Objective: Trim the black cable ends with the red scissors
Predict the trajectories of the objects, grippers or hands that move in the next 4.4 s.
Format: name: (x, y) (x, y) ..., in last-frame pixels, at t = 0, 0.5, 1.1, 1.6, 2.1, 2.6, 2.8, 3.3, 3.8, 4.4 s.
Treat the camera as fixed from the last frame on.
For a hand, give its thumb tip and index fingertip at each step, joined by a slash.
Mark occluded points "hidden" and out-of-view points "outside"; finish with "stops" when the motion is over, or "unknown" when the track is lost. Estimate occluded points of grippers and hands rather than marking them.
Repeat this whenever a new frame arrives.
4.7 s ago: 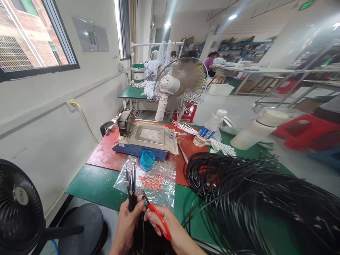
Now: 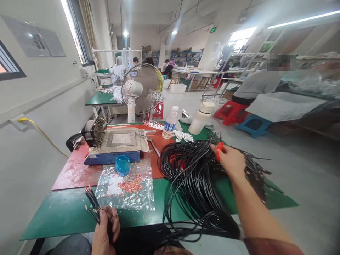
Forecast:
red scissors: (219, 150) (152, 207) (140, 221) (141, 218) (140, 217) (134, 200) (133, 202) (132, 206) (133, 207) (132, 210)
handful of black cables: (96, 206) (104, 209) (106, 209) (107, 208) (108, 206) (108, 208) stops
single black cable: hidden (158, 205) (128, 213) (128, 212) (128, 210) (126, 208) (124, 209) (124, 212) stops
left hand: (107, 208)/(112, 209) (118, 206)/(121, 207) (121, 207)/(122, 206) (123, 205)/(122, 207) (123, 204)/(123, 205) (123, 207)/(125, 211) (122, 208)/(125, 213) (122, 211)/(126, 216) (123, 210)/(126, 221) (122, 212)/(125, 219)
right hand: (211, 146)/(217, 155) (146, 205)/(154, 208) (132, 225)/(143, 224) (131, 221)/(143, 223) (131, 217)/(146, 221) (124, 197)/(128, 211) (122, 200)/(127, 213) (122, 201)/(129, 218) (122, 202)/(128, 221) (121, 203)/(126, 221)

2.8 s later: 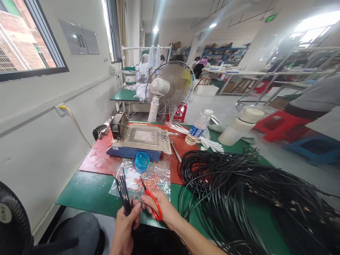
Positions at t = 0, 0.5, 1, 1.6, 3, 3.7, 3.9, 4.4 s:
red scissors: (151, 199) (150, 203) (152, 204) (150, 206) (150, 207) (150, 207) (150, 204) (153, 202)
left hand: (140, 202)/(141, 206) (140, 204)/(142, 210) (141, 204)/(143, 215) (139, 205)/(141, 213) stops
right hand: (141, 194)/(144, 207) (141, 195)/(146, 213) (141, 196)/(145, 216) (140, 197)/(143, 216) (141, 203)/(144, 215) (142, 200)/(143, 214) (143, 199)/(145, 212) (142, 199)/(138, 203)

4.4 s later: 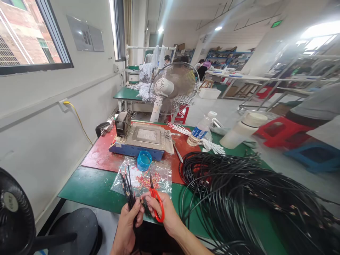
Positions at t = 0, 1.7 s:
red scissors: (156, 199) (156, 156)
handful of black cables: (129, 194) (120, 185)
single black cable: (143, 201) (159, 186)
left hand: (139, 198)/(143, 208) (129, 190)/(132, 192)
right hand: (145, 195)/(141, 199) (149, 152)/(150, 155)

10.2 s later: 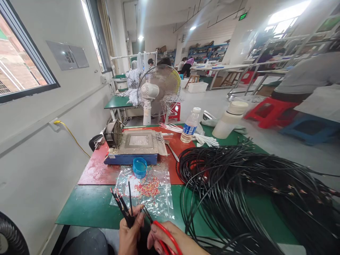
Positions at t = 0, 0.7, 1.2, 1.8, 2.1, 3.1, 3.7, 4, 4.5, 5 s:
red scissors: (160, 232) (160, 224) (159, 224) (157, 233) (156, 232) (156, 234) (156, 234) (156, 233) (155, 234) (163, 216)
handful of black cables: (125, 211) (126, 208) (128, 212) (123, 211) (123, 212) (119, 215) (119, 216) (119, 214) (119, 213) (127, 217)
single black cable: (142, 212) (144, 210) (146, 214) (141, 212) (140, 211) (139, 212) (140, 213) (140, 213) (140, 213) (147, 219)
left hand: (143, 212)/(143, 207) (145, 212)/(145, 209) (147, 215)/(145, 211) (141, 212)/(142, 207) (142, 213)/(142, 208) (141, 214)/(136, 210) (142, 215)/(139, 213) (141, 215)/(137, 212) (141, 216)/(138, 213) (146, 220)/(144, 222)
right hand: (152, 222)/(148, 249) (154, 206)/(150, 233) (153, 210)/(155, 233) (151, 223)/(149, 248) (150, 222)/(149, 248) (151, 220)/(148, 247) (152, 218)/(150, 247) (152, 217)/(147, 247) (151, 218)/(147, 248) (157, 201)/(154, 218)

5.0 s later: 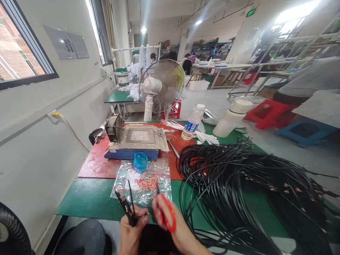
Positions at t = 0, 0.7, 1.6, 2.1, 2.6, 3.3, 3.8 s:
red scissors: (165, 209) (162, 206) (164, 205) (163, 208) (163, 211) (166, 235) (166, 234)
left hand: (148, 213)/(145, 214) (153, 211)/(150, 209) (153, 211)/(150, 208) (152, 210)/(150, 209) (152, 212)/(149, 210) (150, 210)/(145, 208) (149, 210)/(144, 207)
right hand: (159, 194)/(156, 211) (150, 201)/(153, 208) (152, 198)/(156, 209) (153, 202)/(155, 213) (152, 205)/(154, 214) (155, 227)/(160, 248) (156, 223)/(159, 247)

